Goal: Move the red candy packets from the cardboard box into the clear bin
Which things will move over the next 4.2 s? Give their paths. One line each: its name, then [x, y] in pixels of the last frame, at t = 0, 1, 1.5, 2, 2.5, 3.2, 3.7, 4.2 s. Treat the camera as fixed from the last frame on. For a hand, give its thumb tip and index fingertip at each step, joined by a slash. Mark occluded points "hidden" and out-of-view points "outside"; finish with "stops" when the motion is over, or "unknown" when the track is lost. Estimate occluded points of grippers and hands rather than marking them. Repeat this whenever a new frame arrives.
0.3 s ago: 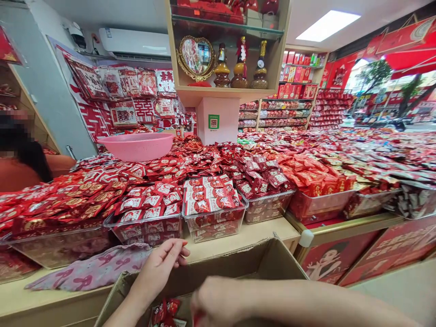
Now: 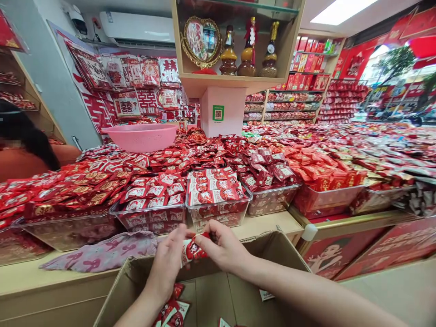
red and white candy packet: [193, 249] [241, 186] [243, 185] [240, 188] stops
left hand: [184, 228]/[194, 234] [173, 222]/[173, 225] [180, 229]/[180, 233] [182, 229]/[181, 235] stops
right hand: [199, 235]/[206, 241] [249, 189]/[249, 191] [247, 188]/[250, 191] [246, 195]/[244, 190] [245, 188]/[244, 189] [231, 171]/[229, 165] [233, 167]/[230, 165] [237, 184]/[242, 183]

